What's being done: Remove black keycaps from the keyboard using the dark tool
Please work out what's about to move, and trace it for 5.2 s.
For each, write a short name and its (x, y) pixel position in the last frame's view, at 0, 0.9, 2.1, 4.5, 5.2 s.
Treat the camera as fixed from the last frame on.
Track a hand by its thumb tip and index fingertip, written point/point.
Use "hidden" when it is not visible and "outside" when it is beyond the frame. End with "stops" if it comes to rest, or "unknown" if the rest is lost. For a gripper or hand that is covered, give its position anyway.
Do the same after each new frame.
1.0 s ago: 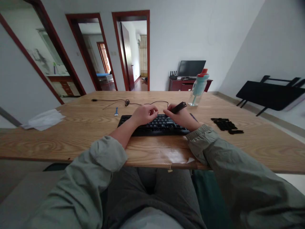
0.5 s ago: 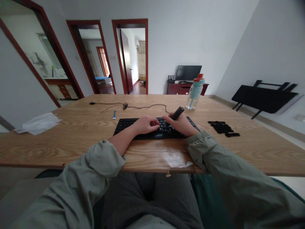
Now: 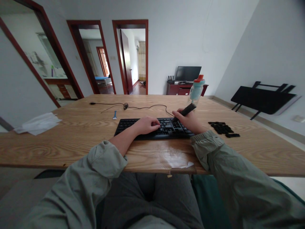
dark prying tool: (187, 110) (192, 119) (191, 118) (187, 113) (185, 122)
left hand: (159, 127)/(160, 127) (159, 127)/(160, 128) (160, 127)/(160, 127) (122, 121)/(120, 120) (123, 122)/(122, 121)
right hand: (171, 111)/(176, 119) (178, 126)/(177, 123) (177, 124)/(177, 122) (176, 114)/(180, 118) (174, 127)/(176, 126)

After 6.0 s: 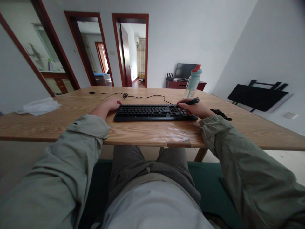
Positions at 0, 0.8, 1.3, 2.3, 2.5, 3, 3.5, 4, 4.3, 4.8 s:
dark prying tool: (191, 102) (188, 101) (189, 101) (181, 98) (183, 99) (183, 98) (182, 97) (178, 97) stops
right hand: (178, 104)/(177, 105) (176, 103)/(175, 106) (176, 102)/(176, 106) (170, 105)/(173, 107) (173, 107)/(173, 107) (173, 108)/(172, 105) (172, 106)/(171, 104) (166, 101)/(170, 103) stops

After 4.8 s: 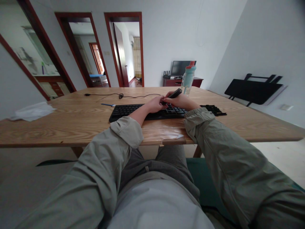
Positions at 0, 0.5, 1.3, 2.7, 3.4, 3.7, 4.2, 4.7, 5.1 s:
dark prying tool: (173, 95) (172, 95) (170, 93) (159, 93) (158, 93) (160, 92) (159, 93) (164, 93) (161, 91)
left hand: (167, 107)/(168, 102) (167, 104)/(165, 102) (170, 101)/(166, 102) (164, 99)/(162, 103) (163, 97)/(161, 102) (165, 97)/(163, 101) (164, 96)/(162, 100) (169, 99)/(164, 101) (167, 96)/(163, 99)
right hand: (164, 100)/(165, 101) (161, 98)/(165, 100) (167, 92)/(170, 99) (166, 111)/(164, 110) (166, 111)/(164, 110) (166, 111)/(163, 109) (166, 111)/(164, 109) (167, 103)/(165, 103) (167, 107)/(164, 108)

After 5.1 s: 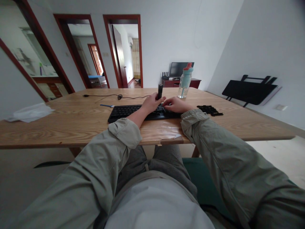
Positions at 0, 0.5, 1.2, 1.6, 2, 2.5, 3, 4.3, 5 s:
dark prying tool: (160, 92) (158, 92) (149, 87) (142, 84) (141, 81) (127, 79) (124, 84) (146, 90) (165, 100)
black keycap: hidden hidden hidden (166, 105) (166, 104) (169, 103) (208, 116) (208, 115) hidden
left hand: (165, 97)/(161, 100) (164, 95)/(161, 99) (155, 87)/(154, 92) (148, 83)/(149, 87) (146, 81)/(148, 85) (134, 78)/(133, 85) (128, 86)/(127, 91) (150, 94)/(146, 96) (151, 110)/(150, 108)
right hand: (165, 107)/(162, 108) (163, 110)/(162, 110) (164, 110)/(162, 110) (162, 109)/(160, 109) (162, 108)/(159, 105) (166, 107)/(164, 105) (210, 114)/(209, 115) (186, 98)/(187, 99) (166, 91)/(170, 98)

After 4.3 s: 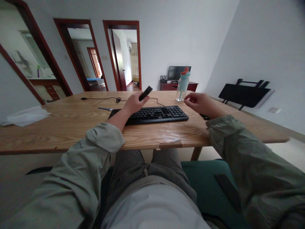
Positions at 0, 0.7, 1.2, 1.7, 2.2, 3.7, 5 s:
dark prying tool: (145, 94) (163, 103) (162, 106) (163, 106) (166, 106) (156, 104) (170, 120)
left hand: (148, 97)/(145, 99) (150, 114)/(149, 112) (148, 115)/(149, 113) (149, 114)/(149, 113) (149, 114)/(149, 113) (151, 117)/(150, 113) (151, 118)/(151, 115)
right hand: (184, 102)/(185, 103) (165, 95)/(168, 102) (164, 96)/(170, 104) (165, 97)/(171, 104) (169, 97)/(174, 104) (155, 93)/(158, 96) (165, 120)/(172, 121)

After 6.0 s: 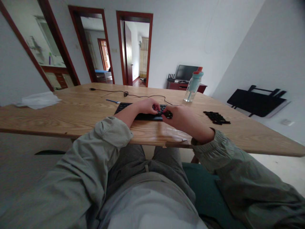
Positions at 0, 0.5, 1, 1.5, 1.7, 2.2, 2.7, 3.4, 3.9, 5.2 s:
dark prying tool: (167, 114) (172, 113) (173, 106) (170, 99) (168, 97) (169, 98) (168, 98) (169, 98) (169, 96) (167, 94)
right hand: (164, 115)/(165, 114) (163, 114)/(163, 113) (162, 111)/(163, 110) (160, 106)/(164, 108) (160, 106)/(164, 108) (159, 109)/(163, 110) (159, 111)/(162, 112) (157, 110)/(159, 108) (157, 108)/(161, 110) (155, 106)/(160, 109)

